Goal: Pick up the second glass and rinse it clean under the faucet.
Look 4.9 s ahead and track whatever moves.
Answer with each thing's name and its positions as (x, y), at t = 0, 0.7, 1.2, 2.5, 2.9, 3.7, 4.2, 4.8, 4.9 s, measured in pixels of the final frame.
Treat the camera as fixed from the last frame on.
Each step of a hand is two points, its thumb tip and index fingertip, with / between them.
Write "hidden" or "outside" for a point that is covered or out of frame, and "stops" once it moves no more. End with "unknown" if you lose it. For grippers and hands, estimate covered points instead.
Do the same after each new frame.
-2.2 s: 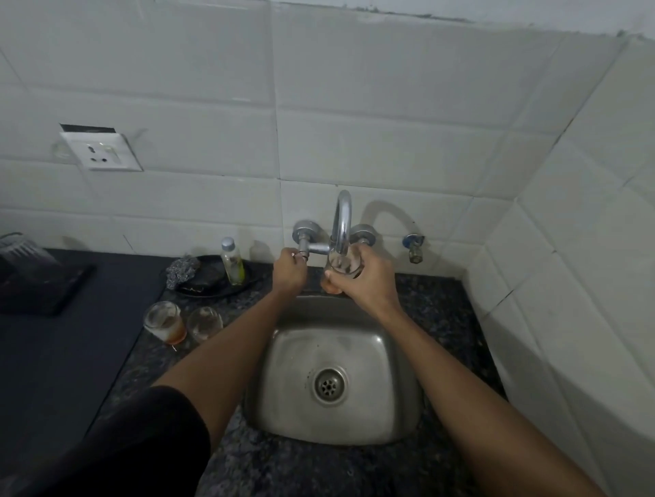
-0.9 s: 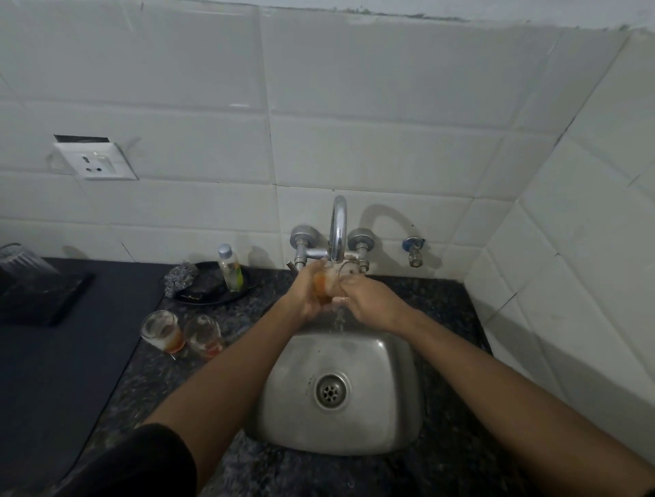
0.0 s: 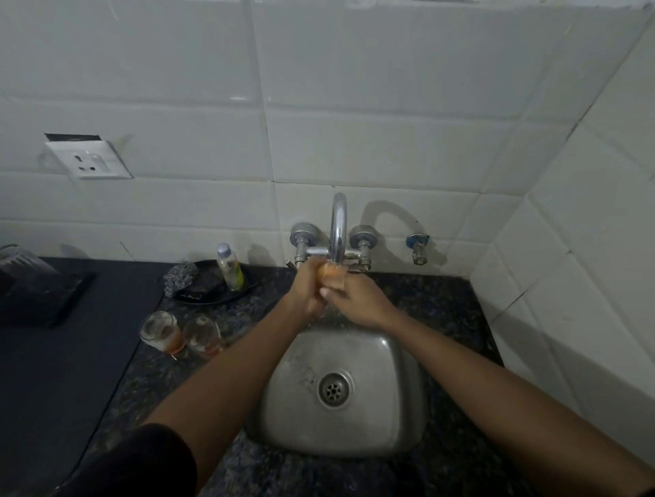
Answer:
clear drinking glass: (332, 275) (329, 274) (324, 278) (329, 279) (327, 286) stops
left hand: (327, 262)/(339, 266) (324, 265)/(337, 270) (324, 262)/(339, 272) (328, 261)/(338, 271) (317, 261)/(313, 264) (316, 251)/(313, 250) (321, 253)/(326, 267) (327, 258)/(340, 270) (324, 258)/(337, 268)
right hand: (323, 292)/(321, 287) (320, 292)/(323, 294) (333, 294)/(331, 286) (336, 300)/(327, 286) (331, 288)/(329, 296) (338, 291)/(338, 265) (340, 277)/(336, 262) (329, 282)/(323, 269) (339, 275)/(332, 265)

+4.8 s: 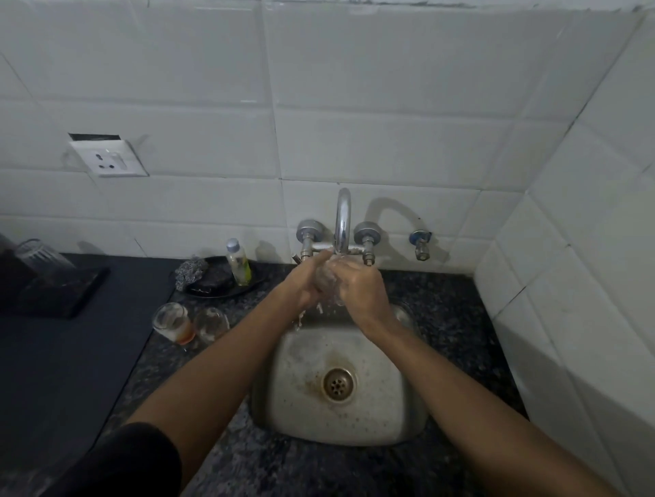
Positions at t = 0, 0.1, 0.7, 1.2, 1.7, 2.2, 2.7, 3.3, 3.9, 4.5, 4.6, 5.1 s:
clear drinking glass: (329, 278) (331, 276) (331, 278) (328, 277) (331, 280) (336, 280) (340, 285) (346, 291) stops
left hand: (332, 251)/(345, 263) (329, 251)/(342, 261) (332, 248)/(341, 258) (324, 251)/(342, 259) (334, 248)/(342, 258) (335, 254)/(340, 258) (339, 262)/(339, 265) (346, 296)/(350, 267) (341, 297)/(352, 267) stops
right hand: (334, 273)/(328, 260) (343, 267)/(337, 257) (339, 270)/(333, 260) (348, 271)/(335, 263) (335, 275)/(329, 260) (350, 273)/(344, 266) (348, 287)/(341, 287) (354, 282)/(347, 285) (342, 291)/(347, 279) (333, 301)/(348, 279) (334, 294)/(340, 289) (342, 306)/(354, 272)

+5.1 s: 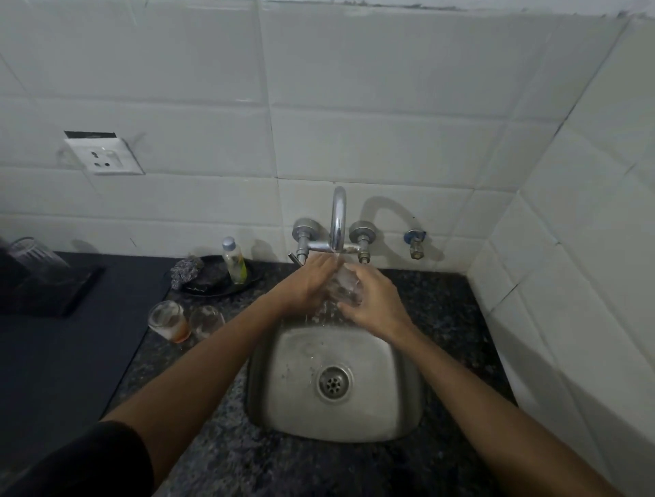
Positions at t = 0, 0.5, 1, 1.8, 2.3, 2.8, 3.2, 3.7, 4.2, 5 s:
clear drinking glass: (345, 285) (344, 282) (345, 282) (327, 289) (331, 291) (333, 288) (332, 284) (329, 282) (326, 293) (331, 293)
left hand: (333, 291)/(346, 267) (334, 295)/(338, 270) (340, 299)/(338, 276) (333, 272)/(342, 278) (330, 272)/(343, 283) (338, 272)/(348, 278) (333, 273)/(347, 273) (324, 278)/(341, 275) (334, 278)/(346, 280) (331, 275)/(344, 283)
right hand: (337, 303)/(349, 270) (327, 294)/(338, 279) (328, 295)/(341, 279) (351, 294)/(322, 275) (339, 304)/(326, 294) (347, 289)/(345, 292) (342, 295)/(338, 291) (333, 302)/(338, 295) (338, 291)/(330, 290) (340, 300)/(331, 294)

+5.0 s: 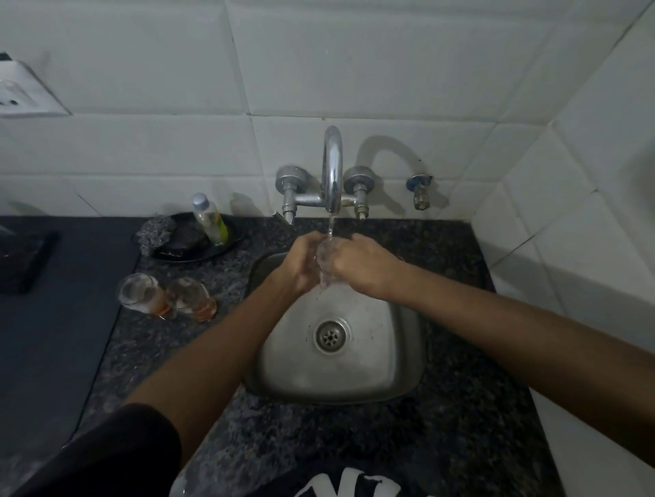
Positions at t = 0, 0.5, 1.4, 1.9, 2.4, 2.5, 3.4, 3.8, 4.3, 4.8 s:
clear drinking glass: (326, 257) (325, 248) (328, 259) (327, 258) (327, 253) (329, 253) (340, 246) (338, 251) (337, 261) (271, 263)
left hand: (325, 236)/(340, 245) (320, 234)/(345, 241) (319, 229)/(320, 224) (304, 227)/(307, 227) (289, 217)/(287, 213) (290, 220)/(290, 215) (287, 234)/(292, 224) (294, 244)/(283, 224) (291, 254)/(281, 233) (226, 268)/(217, 245)
right hand: (337, 265)/(326, 259) (323, 263)/(321, 254) (325, 280)/(343, 249) (322, 290)/(334, 265) (316, 283)/(324, 248) (315, 282)/(324, 247) (318, 273)/(335, 237) (317, 276)/(337, 247) (315, 285)/(339, 265) (247, 289)/(266, 261)

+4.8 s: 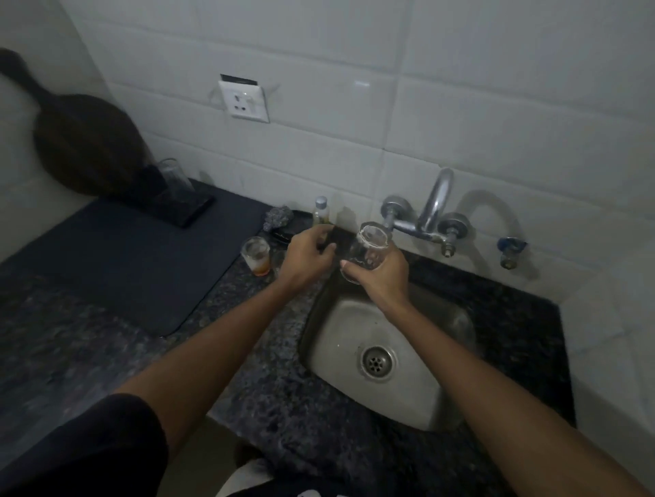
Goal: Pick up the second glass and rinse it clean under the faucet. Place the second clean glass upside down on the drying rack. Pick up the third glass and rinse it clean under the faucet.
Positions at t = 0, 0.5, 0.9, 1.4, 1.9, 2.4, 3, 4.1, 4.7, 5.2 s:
clear drinking glass: (367, 252) (201, 189) (157, 180) (159, 191) (159, 191) (159, 192) (159, 192) hidden hidden hidden
clear drinking glass: (279, 262) (279, 262) hidden hidden hidden hidden (289, 268) (424, 254) (419, 254) (408, 257)
left hand: (332, 245)/(332, 228) (185, 230)/(184, 220) (150, 241)/(136, 228) (151, 237)/(136, 228) (151, 237)/(136, 228) (209, 256)/(202, 247) (252, 295)/(239, 274) (390, 230)/(383, 235) (383, 230)/(386, 239) (411, 244)/(422, 250)
right hand: (343, 264)/(363, 250) (178, 202)/(206, 190) (144, 197)/(162, 178) (150, 205)/(166, 191) (149, 205)/(170, 189) (205, 204)/(216, 191) (272, 276)/(296, 255) (405, 254)/(430, 240) (402, 254)/(428, 238) (416, 266)/(422, 256)

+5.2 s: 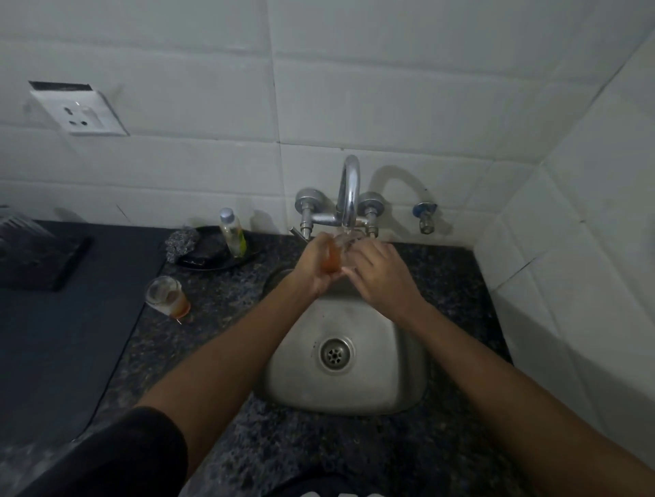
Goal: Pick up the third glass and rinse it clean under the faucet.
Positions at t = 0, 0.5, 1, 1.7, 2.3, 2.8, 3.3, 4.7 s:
left hand: (334, 240)/(347, 243) (332, 229)/(346, 237) (327, 238)/(342, 248) (325, 235)/(336, 244) (328, 234)/(341, 242) (332, 226)/(346, 234) (333, 238)/(342, 245) (336, 223)/(343, 237)
right hand: (346, 265)/(348, 252) (350, 268)/(341, 257) (326, 264)/(318, 262) (327, 265)/(330, 268) (327, 255)/(328, 265) (326, 265)/(318, 262) (333, 244)/(319, 248) (340, 262)/(326, 239)

